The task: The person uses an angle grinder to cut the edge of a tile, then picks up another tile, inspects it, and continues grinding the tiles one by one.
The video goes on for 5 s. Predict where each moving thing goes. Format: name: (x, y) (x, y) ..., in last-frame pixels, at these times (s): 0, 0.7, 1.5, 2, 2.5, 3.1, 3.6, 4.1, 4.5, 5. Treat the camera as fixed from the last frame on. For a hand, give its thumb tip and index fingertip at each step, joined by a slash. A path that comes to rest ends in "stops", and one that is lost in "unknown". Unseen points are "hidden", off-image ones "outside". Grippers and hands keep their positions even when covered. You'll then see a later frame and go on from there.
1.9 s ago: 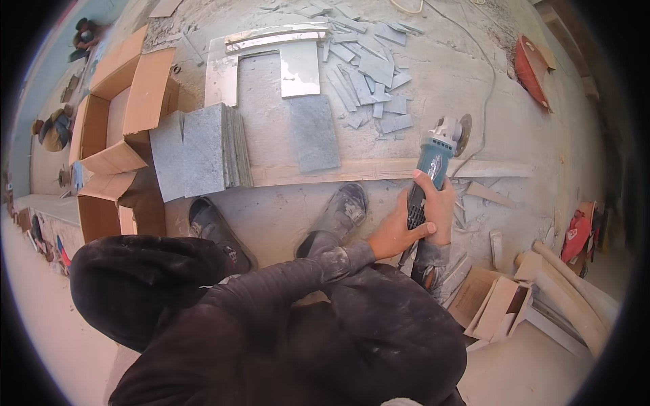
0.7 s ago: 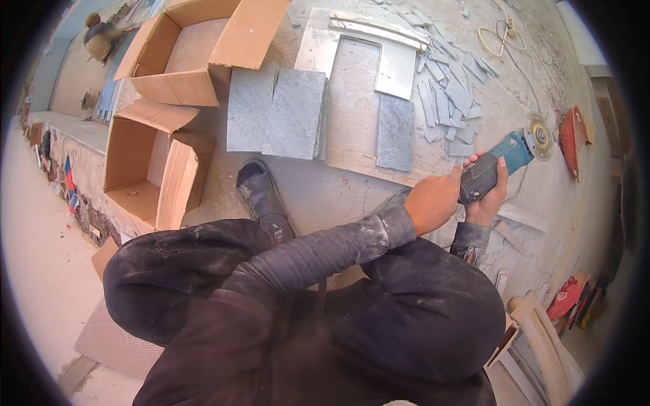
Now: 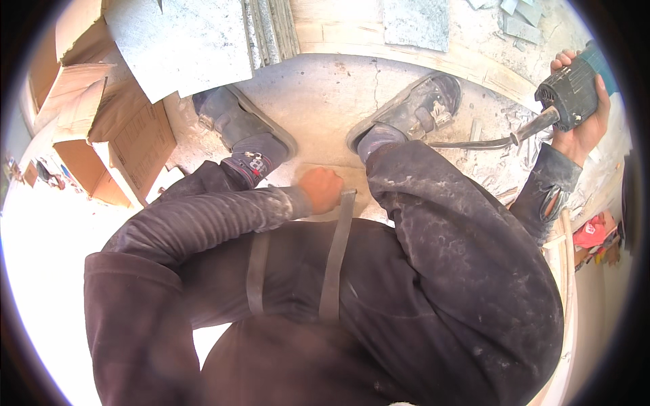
teal angle grinder: (589, 79) (580, 89) (537, 47) (520, 48) (514, 56) (449, 54) (441, 54) (460, 50) (503, 50) (493, 43)
left hand: (344, 203)/(332, 192) (373, 134)/(354, 123) (492, 112)/(474, 111) (464, 110)/(454, 79) (450, 134)/(443, 104) (385, 36)/(375, 18) (389, 33)/(380, 23) (422, 57)/(410, 51) (490, 128)/(479, 103) (476, 128)/(442, 61)
right hand: (598, 83)/(569, 51) (566, 91)/(543, 69) (505, 42)/(514, 37) (493, 38)/(498, 34) (486, 63)/(492, 59) (426, 73)/(446, 59) (419, 76)/(446, 61) (445, 69)/(436, 63) (500, 77)/(462, 44) (463, 77)/(468, 61)

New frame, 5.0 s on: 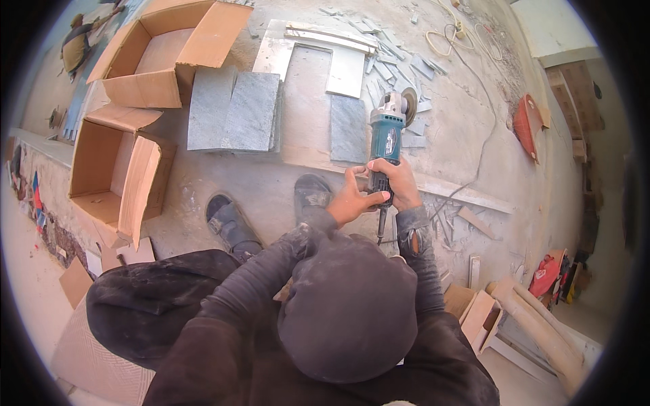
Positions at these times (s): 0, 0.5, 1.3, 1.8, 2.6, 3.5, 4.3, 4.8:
teal angle grinder: (386, 144) (359, 158) (325, 160) (322, 159) (322, 161) (327, 137) (330, 155) (334, 135)
left hand: (386, 194)/(363, 172) (322, 191)/(321, 182) (314, 164)/(313, 158) (308, 159)/(308, 155) (311, 159)/(309, 158) (306, 156)/(309, 158) (306, 153)/(309, 152) (311, 156)/(312, 159)
right hand: (372, 163)/(375, 159) (345, 182)/(355, 175) (313, 181)/(328, 176) (311, 184)/(327, 178) (310, 186)/(322, 182) (315, 159)/(323, 161) (317, 181)/(322, 181) (323, 157)/(332, 160)

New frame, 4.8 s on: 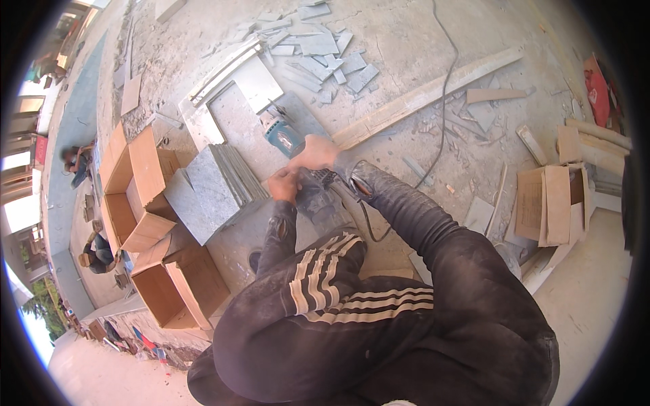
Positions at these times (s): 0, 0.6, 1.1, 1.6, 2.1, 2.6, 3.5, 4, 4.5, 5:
teal angle grinder: (288, 141) (306, 161) (295, 135) (329, 163) (296, 151) (279, 147) (282, 140) (299, 148) (338, 170) (392, 167)
left hand: (295, 167)/(298, 168) (295, 163)/(297, 165) (299, 165)/(300, 165) (303, 162)/(304, 164) (298, 165)/(301, 166) (294, 171)/(298, 171) (299, 166)/(302, 171) (299, 164)/(299, 166) (299, 163)/(299, 165) (297, 140)/(293, 147)
right hand: (293, 168)/(308, 159) (312, 189)/(320, 183) (298, 160)/(312, 150) (337, 190)/(342, 174) (309, 175)/(315, 153) (292, 170)/(299, 149) (293, 162)/(303, 151) (314, 171)/(319, 157) (352, 193)/(355, 173) (398, 199)/(399, 181)

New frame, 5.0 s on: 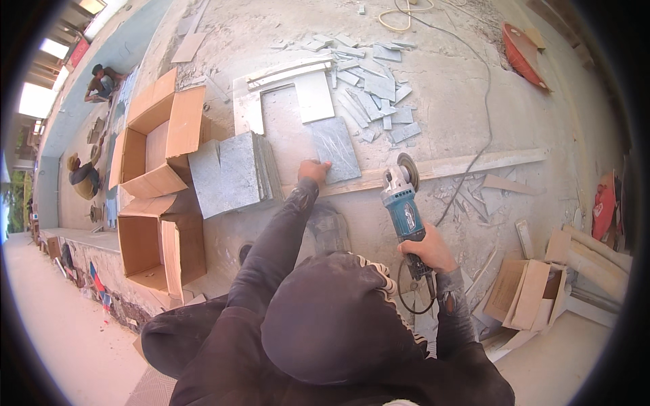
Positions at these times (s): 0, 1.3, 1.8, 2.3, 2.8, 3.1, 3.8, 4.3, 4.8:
teal angle grinder: (406, 219) (421, 189) (416, 186) (412, 184) (416, 182) (415, 180) (410, 179) (408, 179) (405, 176)
grey stone tile: (334, 150) (249, 94) (238, 108) (240, 106) (241, 109) (236, 100) (251, 103) stops
left hand: (328, 162)/(321, 166) (267, 104)/(237, 110) (257, 121)/(224, 121) (255, 123)/(229, 118) (253, 123)/(231, 120) (249, 111)/(236, 116) (261, 116)/(244, 117) (266, 121)/(232, 106) (270, 118)/(235, 106)
right hand: (401, 248)/(406, 233) (415, 219)/(418, 208) (411, 213)/(414, 204) (407, 211)/(411, 202) (409, 210)/(413, 202) (409, 208)/(413, 201) (406, 205)/(409, 197) (403, 208)/(406, 198) (399, 205)/(404, 197)

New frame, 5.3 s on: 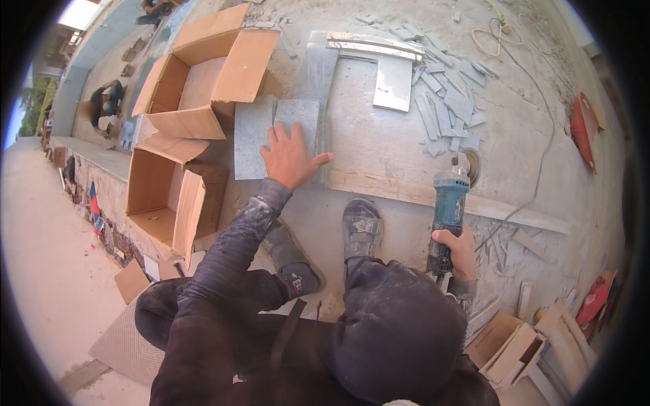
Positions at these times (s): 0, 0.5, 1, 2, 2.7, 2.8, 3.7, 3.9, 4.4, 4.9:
teal angle grinder: (449, 208) (451, 219) (471, 230) (469, 221) stops
grey stone tile: (298, 120) (305, 126) (417, 187) (402, 168) (404, 168) (397, 176) (383, 172) (385, 172) (388, 172) (367, 187)
left hand: (327, 155)/(293, 125) (308, 140)/(289, 130) (386, 194)/(394, 184) (377, 184)/(383, 175) (373, 173)/(382, 171) (372, 172)/(384, 178) (386, 182)/(384, 195) (388, 182)/(384, 195) (385, 180)/(385, 196) (374, 188)/(376, 202)
right hand: (437, 233)/(440, 225) (436, 244)/(440, 233) (457, 249)/(457, 243) (456, 239)/(456, 233) stops

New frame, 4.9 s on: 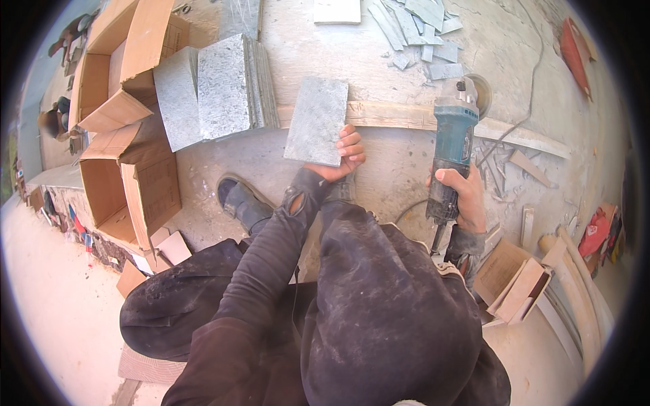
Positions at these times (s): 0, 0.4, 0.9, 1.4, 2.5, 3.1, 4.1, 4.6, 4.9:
grey stone tile: (317, 122) (319, 123) (323, 120) (321, 114) (325, 119) (322, 121) (343, 119) stops
left hand: (334, 118)/(340, 134) (328, 157)/(336, 157) (330, 181)/(315, 171) (354, 172)/(343, 131) (327, 161)/(308, 136) (303, 151)/(301, 148) (361, 174)/(357, 146) (370, 115)/(348, 80) (365, 107)/(341, 74)

